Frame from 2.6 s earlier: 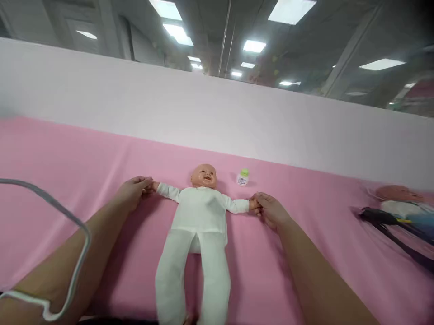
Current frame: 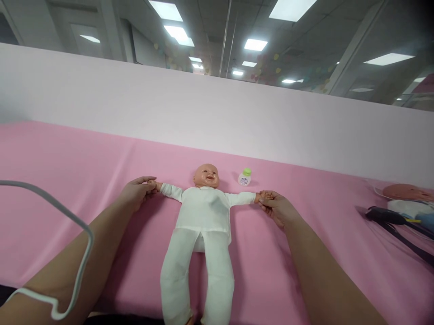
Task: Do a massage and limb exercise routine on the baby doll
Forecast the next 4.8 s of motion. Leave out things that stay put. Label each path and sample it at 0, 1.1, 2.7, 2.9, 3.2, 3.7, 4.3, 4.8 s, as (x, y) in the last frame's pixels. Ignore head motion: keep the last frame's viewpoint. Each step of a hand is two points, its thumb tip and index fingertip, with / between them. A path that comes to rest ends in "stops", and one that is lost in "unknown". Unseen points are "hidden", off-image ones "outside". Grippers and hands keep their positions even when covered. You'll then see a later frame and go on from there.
left hand: (158, 185)/(156, 179) (164, 178)/(164, 184) (193, 193)/(194, 190) unknown
right hand: (258, 198)/(262, 194) (250, 197)/(251, 194) (227, 206)/(227, 193) (248, 190)/(251, 187) (251, 194)/(251, 193) (228, 208)/(233, 188) (225, 221)/(212, 215) (246, 191)/(248, 188)

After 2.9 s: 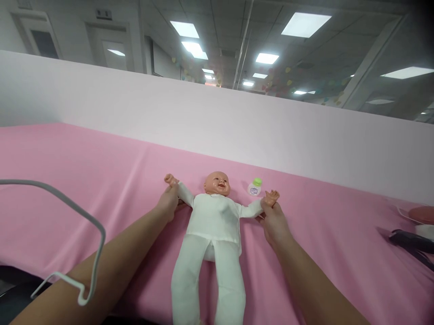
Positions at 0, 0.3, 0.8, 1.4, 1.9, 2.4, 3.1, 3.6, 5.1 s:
right hand: (260, 200)/(262, 197) (262, 205)/(262, 203) (240, 217)/(245, 197) (236, 230)/(224, 223) (259, 202)/(260, 198) (259, 208)/(259, 209) (238, 226)/(229, 218) (232, 230)/(223, 224) (251, 207)/(255, 195)

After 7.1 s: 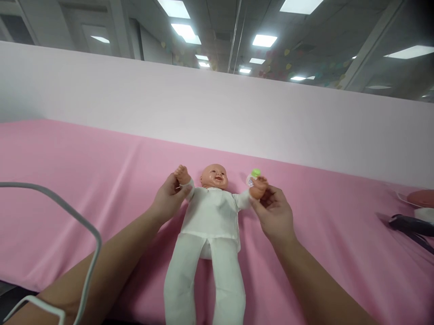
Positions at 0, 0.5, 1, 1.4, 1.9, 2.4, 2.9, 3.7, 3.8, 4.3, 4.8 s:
left hand: (191, 187)/(187, 175) (203, 207)/(212, 197) (188, 184)/(188, 181) (174, 184)/(173, 184) (188, 187)/(187, 185) (200, 204)/(209, 194) (184, 184)/(181, 183) (181, 183)/(179, 181) (185, 185)/(183, 181) (197, 203)/(206, 190) unknown
right hand: (251, 199)/(259, 187) (227, 223)/(216, 218) (247, 199)/(250, 191) (259, 196)/(258, 196) (250, 198)/(258, 185) (236, 224)/(220, 208) (250, 197)/(256, 189) (250, 198)/(262, 186) (248, 200)/(260, 185) (235, 219)/(222, 206) (248, 198)/(252, 192)

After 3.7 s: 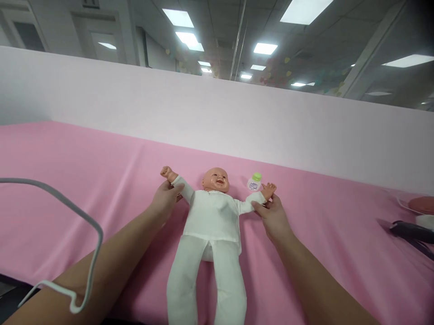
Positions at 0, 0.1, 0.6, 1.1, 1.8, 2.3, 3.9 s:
left hand: (184, 186)/(182, 183) (188, 187)/(186, 183) (200, 205)/(208, 193) unknown
right hand: (252, 202)/(263, 189) (249, 203)/(262, 188) (237, 222)/(224, 209) (249, 202)/(253, 195) (252, 200)/(262, 189) (237, 226)/(222, 212) (230, 229)/(221, 215)

